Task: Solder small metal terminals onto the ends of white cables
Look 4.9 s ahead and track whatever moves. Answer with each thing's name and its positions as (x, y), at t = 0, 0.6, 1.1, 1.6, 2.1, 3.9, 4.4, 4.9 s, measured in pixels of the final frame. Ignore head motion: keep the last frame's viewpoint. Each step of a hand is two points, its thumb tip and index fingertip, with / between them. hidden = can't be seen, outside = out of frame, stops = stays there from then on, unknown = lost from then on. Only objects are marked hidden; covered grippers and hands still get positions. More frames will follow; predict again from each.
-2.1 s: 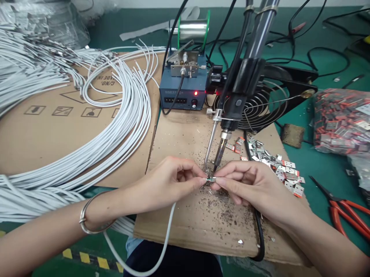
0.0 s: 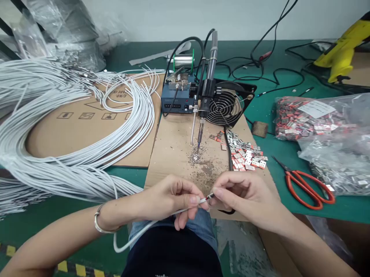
white cable: (145, 229) (199, 211) (203, 220) (149, 260) (149, 257) (131, 219) (131, 219) hidden
small metal USB terminal: (212, 195) (211, 202) (215, 218) (208, 201) (207, 196) hidden hidden hidden
white cable: hidden hidden hidden hidden hidden hidden (125, 141) (224, 217)
left hand: (213, 203)/(208, 214) (207, 217)/(201, 217) (206, 226)/(206, 233) (207, 216)/(199, 220) (203, 209)/(199, 212) (202, 263)/(200, 256) (128, 149)/(124, 158) (245, 234)/(225, 269)
right hand: (209, 192)/(213, 202) (202, 209)/(206, 217) (205, 221)/(210, 231) (202, 211)/(202, 208) (201, 207)/(196, 212) unknown

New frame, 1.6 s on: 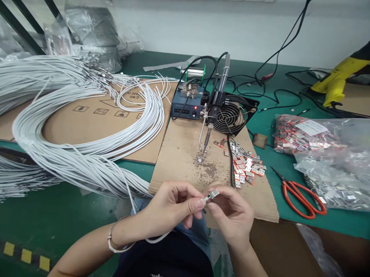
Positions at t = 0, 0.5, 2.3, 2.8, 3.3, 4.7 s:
white cable: (159, 239) (158, 238) (141, 205) (141, 205) hidden hidden
white cable: hidden hidden hidden (139, 136) (233, 197) (200, 201)
left hand: (214, 202)/(205, 210) (209, 199)/(204, 203) (202, 253)/(201, 247) (140, 143)/(137, 151) (250, 203)/(231, 238) (206, 206)/(199, 212)

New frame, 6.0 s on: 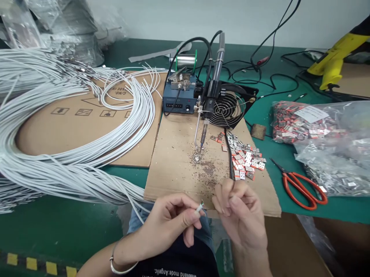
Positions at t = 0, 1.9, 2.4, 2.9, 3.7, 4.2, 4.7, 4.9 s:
white cable: (198, 209) (202, 202) (204, 204) (206, 203) (175, 204) (174, 203) (170, 185) (170, 185)
small metal USB terminal: hidden hidden hidden hidden hidden (248, 142) (208, 159) (203, 154)
orange-handled scissors: (296, 185) hidden (243, 231) (245, 229) (297, 181) stops
left hand: (205, 213)/(200, 220) (204, 206)/(212, 199) (206, 207)/(216, 203) (207, 207)/(215, 202) (188, 182)/(180, 188) (188, 181)/(184, 181) (195, 154)/(195, 158) (196, 157)/(197, 159)

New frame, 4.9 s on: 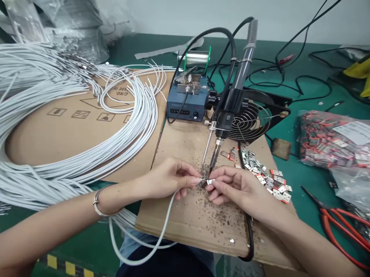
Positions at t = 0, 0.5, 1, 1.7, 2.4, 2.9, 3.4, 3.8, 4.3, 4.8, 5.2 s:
white cable: (166, 221) (166, 220) (168, 216) (169, 214) (168, 215) (166, 217) stops

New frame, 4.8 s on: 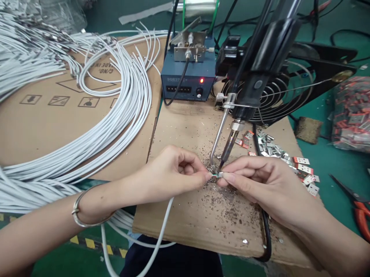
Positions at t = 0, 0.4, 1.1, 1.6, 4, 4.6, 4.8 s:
right hand: (221, 176)/(221, 177) (218, 180)/(219, 178) (220, 178)/(220, 180) (219, 184)/(221, 180) outside outside unknown

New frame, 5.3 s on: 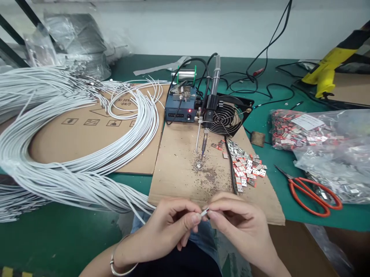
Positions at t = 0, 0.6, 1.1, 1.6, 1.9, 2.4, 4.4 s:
white cable: (203, 214) (205, 217) (204, 226) (200, 210) (202, 214) (192, 207) (199, 206)
orange-handled scissors: (306, 191) (306, 191) (306, 191) (306, 191) (306, 191) (306, 191) (242, 235)
left hand: (204, 215)/(201, 226) (203, 219)/(205, 231) (205, 232)/(205, 243) (198, 214)/(196, 225) (197, 216)/(199, 226) (194, 210)/(188, 223) (206, 208)/(206, 208)
right hand: (205, 212)/(200, 217) (208, 221)/(206, 225) (204, 233)/(210, 236) (204, 216)/(199, 212) (203, 215)/(209, 225) (230, 187)/(235, 206) (243, 256)/(230, 218)

